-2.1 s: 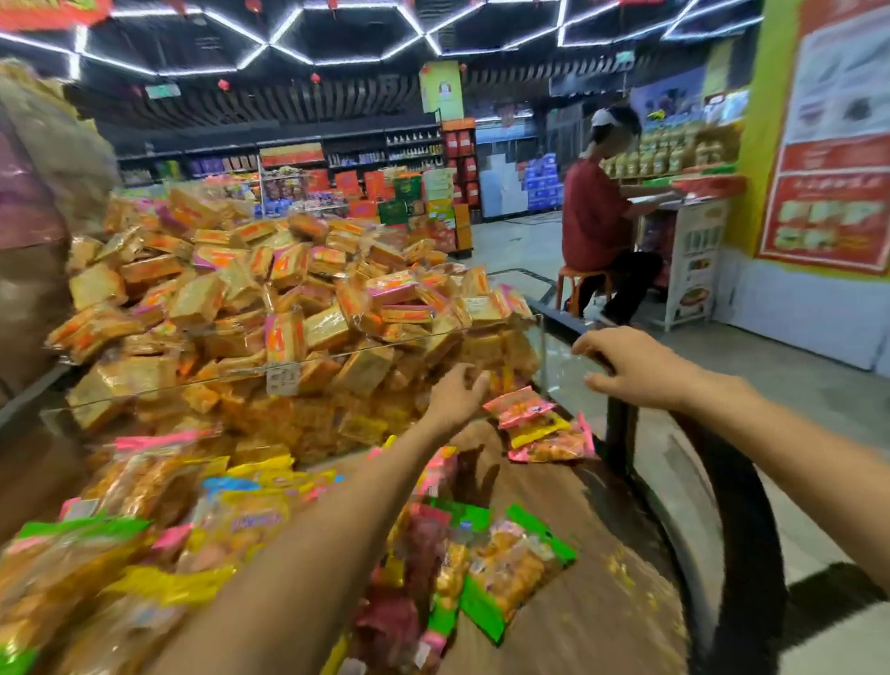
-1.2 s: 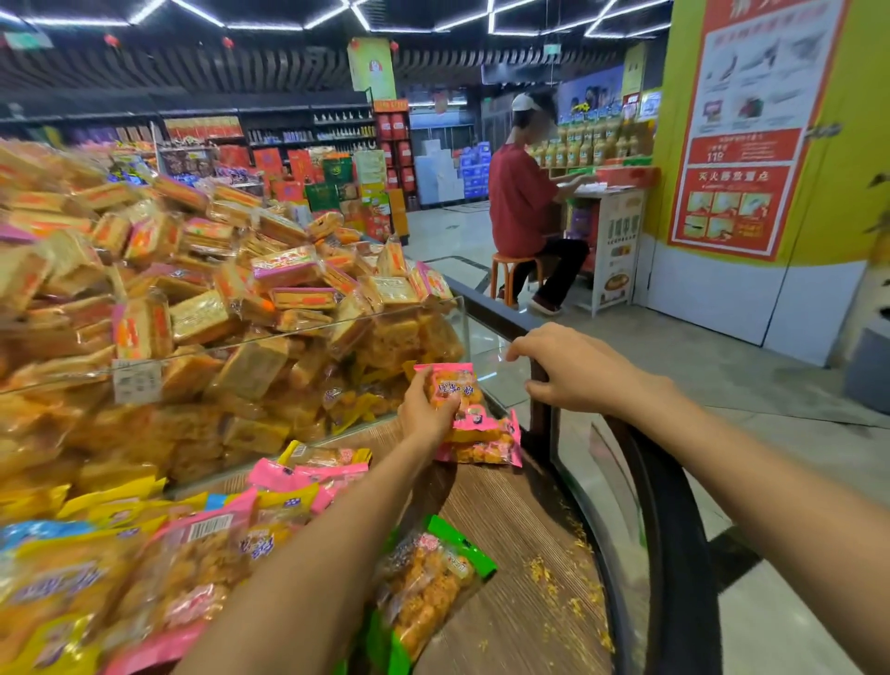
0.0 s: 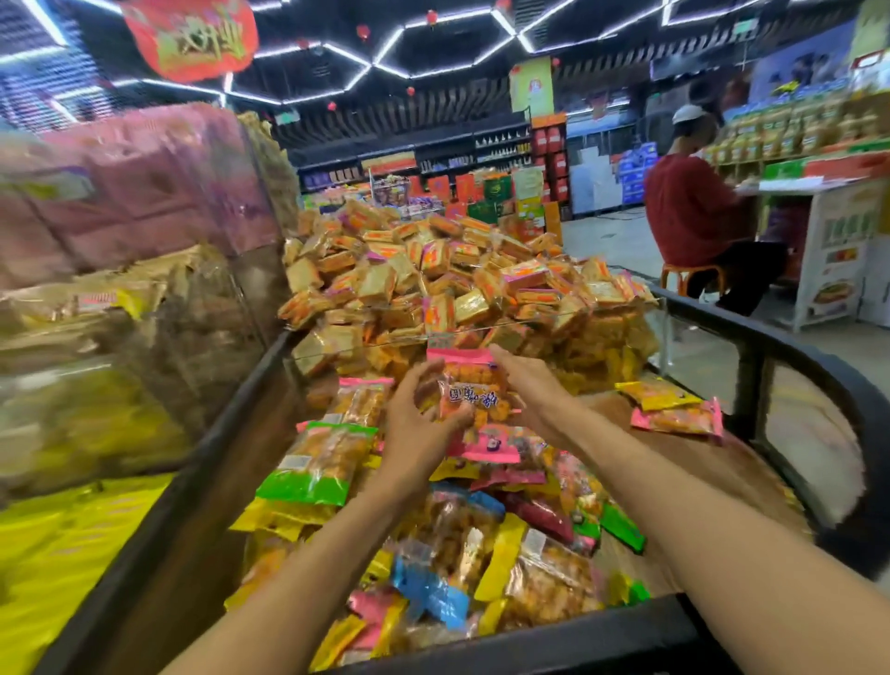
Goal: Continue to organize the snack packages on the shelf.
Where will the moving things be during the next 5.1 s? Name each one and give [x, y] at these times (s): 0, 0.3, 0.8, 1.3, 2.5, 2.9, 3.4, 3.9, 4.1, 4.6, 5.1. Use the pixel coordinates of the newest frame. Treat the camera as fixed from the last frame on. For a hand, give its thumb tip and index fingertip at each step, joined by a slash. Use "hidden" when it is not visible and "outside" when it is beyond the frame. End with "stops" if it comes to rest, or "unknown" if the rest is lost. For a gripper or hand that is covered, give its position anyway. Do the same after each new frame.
pink-edged snack packet: [473, 402] [479, 409] [479, 418] [483, 434] [464, 379] [470, 365] [431, 380] [459, 378] [466, 388] [447, 420] [453, 457]
left hand: [474, 404]/[451, 360] [485, 416]/[455, 375] [440, 367]/[429, 370] [444, 373]/[454, 396] [455, 437]/[434, 402] [456, 382]/[441, 365] [441, 356]/[449, 376] [453, 372]/[462, 374] [460, 390]/[422, 351] [443, 416]/[431, 386] [437, 452]/[425, 452]
right hand: [487, 345]/[477, 372] [480, 367]/[484, 390] [477, 371]/[478, 384] [479, 367]/[478, 390] [479, 433]/[461, 405] [475, 411]/[474, 367] [437, 430]/[438, 367] [465, 374]/[469, 373] [466, 377]/[485, 365] [487, 386]/[498, 374] [515, 406]/[514, 394]

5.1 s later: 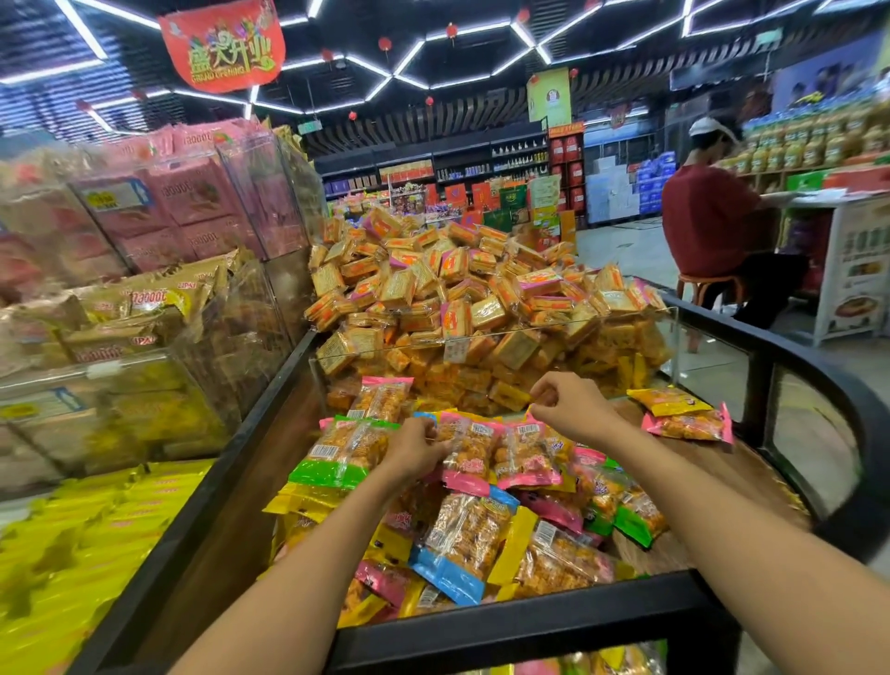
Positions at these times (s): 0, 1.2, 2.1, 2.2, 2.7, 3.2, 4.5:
pink-edged snack packet: [470, 452] hidden hidden hidden [481, 470] stops
yellow-edged snack packet: [667, 401] [684, 397] [674, 383] [659, 371] [479, 398] [453, 404] [465, 452]
left hand: [455, 446]/[444, 445] [663, 389]/[642, 402] [654, 378]/[638, 379] [645, 376]/[629, 374] [469, 405]/[469, 396] [454, 407]/[440, 403] [442, 392]/[446, 409]
right hand: [530, 404]/[530, 393] [748, 370]/[741, 348] [754, 374]/[747, 356] [755, 380]/[749, 362] [593, 397]/[593, 394] [499, 350]/[488, 381] [466, 378]/[473, 413]

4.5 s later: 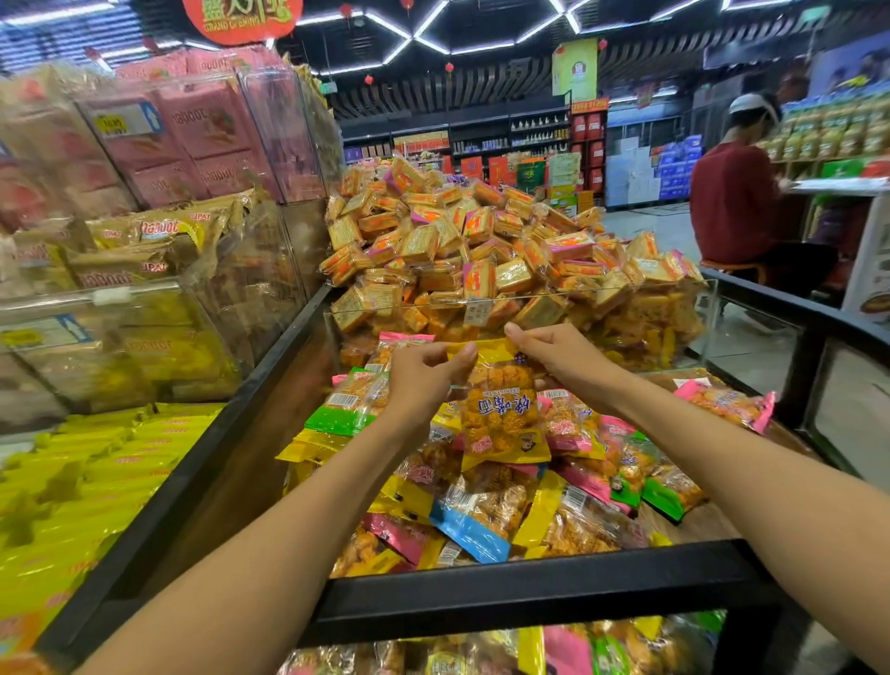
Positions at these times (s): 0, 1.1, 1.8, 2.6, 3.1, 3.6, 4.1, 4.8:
yellow-edged snack packet: [503, 402] [496, 339] [493, 339] [460, 324] [500, 343] [490, 385] [480, 375] [469, 394]
left hand: [475, 343]/[479, 361] [489, 395]/[460, 393] [484, 395]/[459, 368] [469, 320]/[478, 338] [493, 335]/[506, 350] [469, 324]/[479, 343] [447, 319]/[464, 335] [478, 391]/[464, 384]
right hand: [501, 329]/[503, 370] [516, 388]/[501, 358] [505, 373]/[497, 348] [461, 365]/[457, 335] [501, 324]/[500, 322] [480, 320]/[481, 347] [476, 383]/[476, 362] [544, 337]/[552, 323]

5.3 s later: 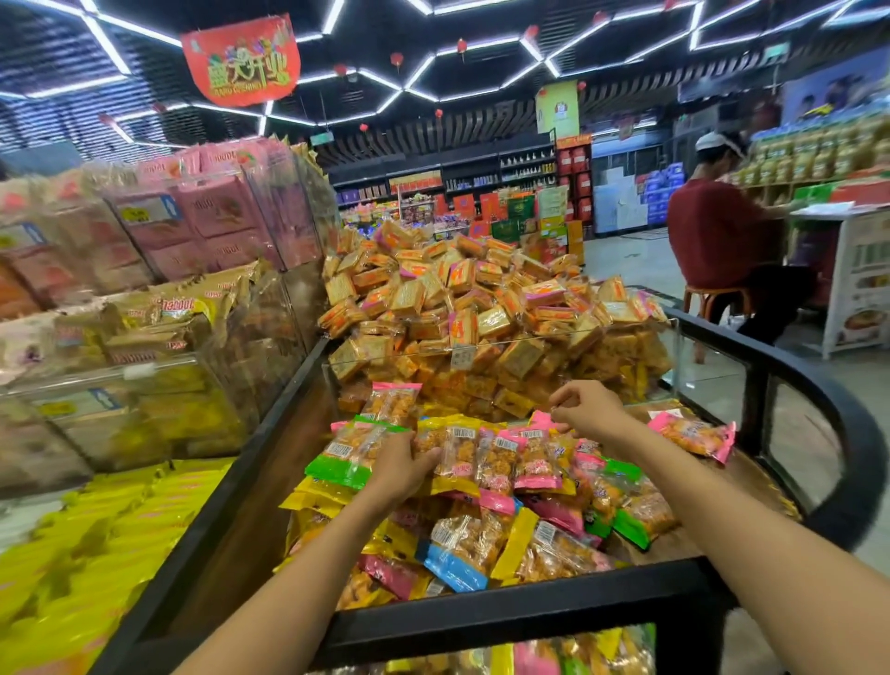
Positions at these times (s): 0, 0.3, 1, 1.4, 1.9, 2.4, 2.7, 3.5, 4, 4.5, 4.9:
pink-edged snack packet: [693, 434] [693, 434] [693, 434] [699, 440] [692, 413] [595, 403] [470, 414] [456, 405] [466, 425] [462, 434] [437, 417]
left hand: [442, 447]/[428, 449] [468, 418]/[449, 393] [713, 415]/[682, 431] [703, 453]/[665, 429] [693, 425]/[667, 396] [587, 426]/[575, 384] [473, 430]/[453, 400] [453, 410]/[437, 389] [458, 411]/[449, 398] [441, 385]/[447, 397] [400, 379]/[408, 388]
right hand: [553, 410]/[550, 405] [651, 392]/[643, 386] [742, 409]/[736, 396] [742, 410]/[736, 395] [748, 409]/[741, 395] [760, 416]/[752, 404] [567, 398]/[561, 391] [467, 373]/[486, 404] [467, 379]/[478, 396] [464, 375]/[462, 402] [456, 460]/[442, 431]

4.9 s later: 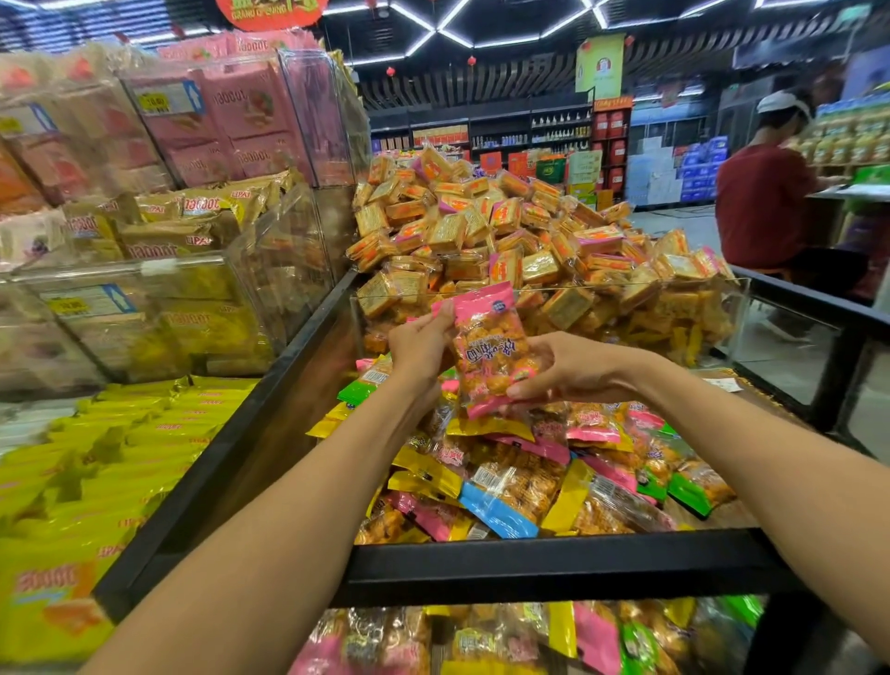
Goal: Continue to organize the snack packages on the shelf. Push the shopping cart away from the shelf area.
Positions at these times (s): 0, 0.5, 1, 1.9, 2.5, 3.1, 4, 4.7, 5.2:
pink-edged snack packet: [492, 349] [520, 321] [518, 315] [498, 315] [486, 373] [482, 375] [482, 375] hidden hidden
left hand: [453, 304]/[457, 318] [518, 369]/[487, 334] [497, 345]/[476, 310] [491, 302]/[499, 320] [476, 365]/[451, 337] [466, 328]/[453, 314] [193, 454]/[197, 413] unknown
right hand: [512, 398]/[493, 367] [538, 378]/[520, 356] [525, 359]/[531, 315] [505, 320]/[521, 312] [567, 337]/[569, 325] [573, 323]/[565, 316] [387, 408]/[372, 374] outside outside

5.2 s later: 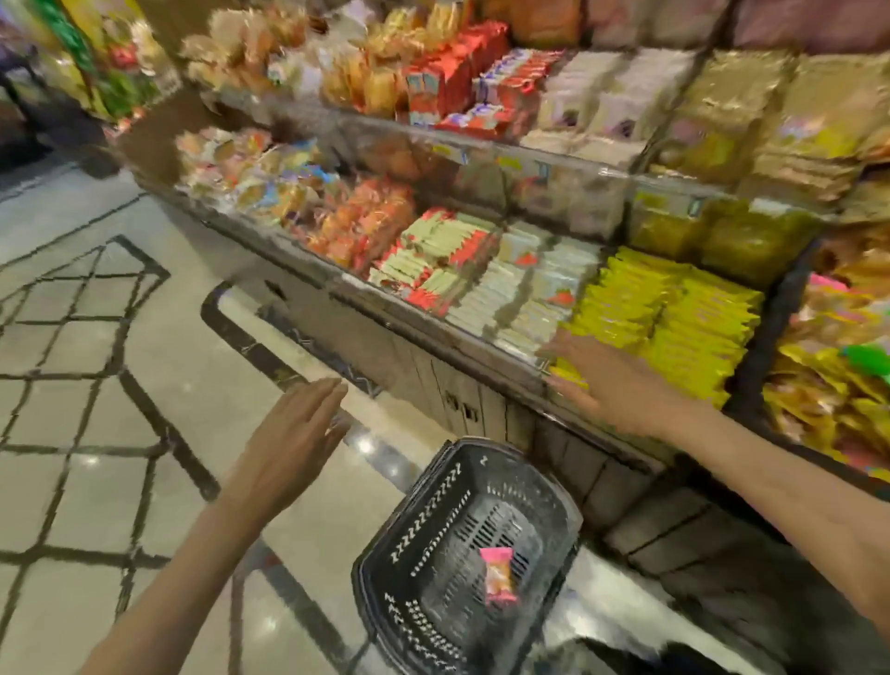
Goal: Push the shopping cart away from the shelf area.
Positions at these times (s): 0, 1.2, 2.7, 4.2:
black plastic shopping basket cart: [470, 560] [470, 560] [444, 565] hidden
left hand: [339, 434]/[338, 390] [411, 498]/[419, 474] [380, 522]/[397, 472] unknown
right hand: [551, 378]/[549, 349] [517, 571]/[536, 544] [491, 643]/[531, 593] unknown

